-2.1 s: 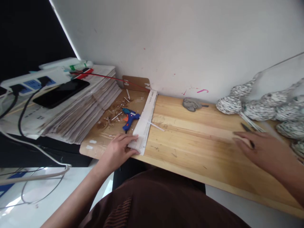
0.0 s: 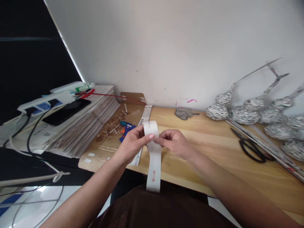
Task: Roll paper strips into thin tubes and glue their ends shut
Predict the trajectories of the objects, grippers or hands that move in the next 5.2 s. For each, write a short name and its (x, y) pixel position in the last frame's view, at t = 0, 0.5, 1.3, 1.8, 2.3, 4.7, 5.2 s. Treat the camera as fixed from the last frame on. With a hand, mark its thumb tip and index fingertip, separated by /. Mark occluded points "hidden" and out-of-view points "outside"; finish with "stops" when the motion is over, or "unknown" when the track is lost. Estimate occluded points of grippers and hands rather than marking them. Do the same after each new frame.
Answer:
long white paper strip with small red print: (155, 156) (154, 155) (163, 158) (163, 144) (161, 146) (170, 145) (169, 149)
left hand: (153, 134)/(155, 129) (157, 137)/(154, 130) (159, 136)/(160, 134) (156, 191)/(156, 198) (154, 185)/(157, 176) unknown
right hand: (155, 141)/(160, 144) (183, 114)/(184, 114) (161, 135)/(167, 137) (175, 112)/(174, 116) (170, 118)/(169, 122) (178, 124)/(177, 126) (176, 125)/(174, 126)

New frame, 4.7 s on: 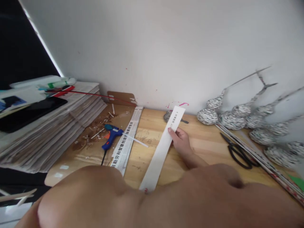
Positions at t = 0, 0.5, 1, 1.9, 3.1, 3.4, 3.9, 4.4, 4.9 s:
long white paper strip with small red print: (160, 152) (160, 157) (157, 154) (157, 155) (157, 158) (157, 158) (156, 158) (154, 159) (153, 159)
right hand: (169, 129)/(168, 132) (167, 131)/(165, 132) (178, 121)/(178, 118) (180, 124)/(175, 123) (176, 131)/(172, 134) (180, 128)/(176, 126) (181, 122)/(176, 120) (173, 115)/(175, 118) (173, 116)/(171, 111)

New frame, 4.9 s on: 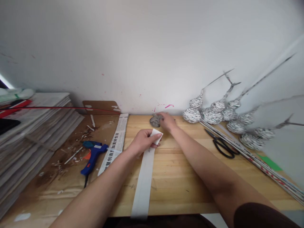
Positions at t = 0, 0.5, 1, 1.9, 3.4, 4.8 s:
right hand: (161, 119)/(157, 114) (164, 135)/(160, 136) (167, 133)/(163, 133) (170, 134)/(170, 134) (168, 136)/(170, 134) (166, 136)/(163, 135)

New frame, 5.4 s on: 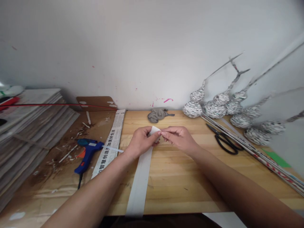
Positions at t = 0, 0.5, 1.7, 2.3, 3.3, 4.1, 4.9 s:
right hand: (162, 133)/(159, 134) (164, 130)/(163, 133) (164, 130)/(165, 137) (163, 131)/(165, 135) (162, 132)/(160, 134) (163, 133)/(160, 133) (164, 130)/(165, 134)

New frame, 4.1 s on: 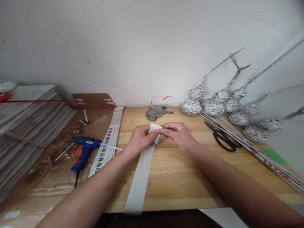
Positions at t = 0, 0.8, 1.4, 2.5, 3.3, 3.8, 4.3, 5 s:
right hand: (161, 130)/(158, 130) (162, 127)/(163, 131) (161, 128)/(161, 131) (160, 130)/(158, 131) (162, 128)/(160, 131) (162, 128)/(163, 131) (161, 128)/(164, 131) (162, 127)/(163, 134)

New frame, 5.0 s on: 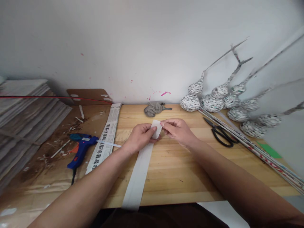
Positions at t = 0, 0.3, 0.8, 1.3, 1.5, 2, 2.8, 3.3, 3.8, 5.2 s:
left hand: (161, 128)/(161, 133) (161, 127)/(161, 133) (161, 128)/(161, 133) (161, 129)/(160, 133) (161, 128)/(160, 132) (161, 129)/(161, 133) (161, 131)/(161, 133) (164, 134)/(162, 133) (163, 130)/(163, 132) (165, 134)/(166, 137)
right hand: (160, 123)/(161, 130) (161, 122)/(162, 130) (161, 122)/(161, 127) (164, 118)/(163, 125) (162, 123)/(159, 125) (161, 123)/(161, 129) (160, 123)/(163, 128) (158, 125)/(165, 130) (158, 126)/(156, 129) (156, 127)/(160, 130)

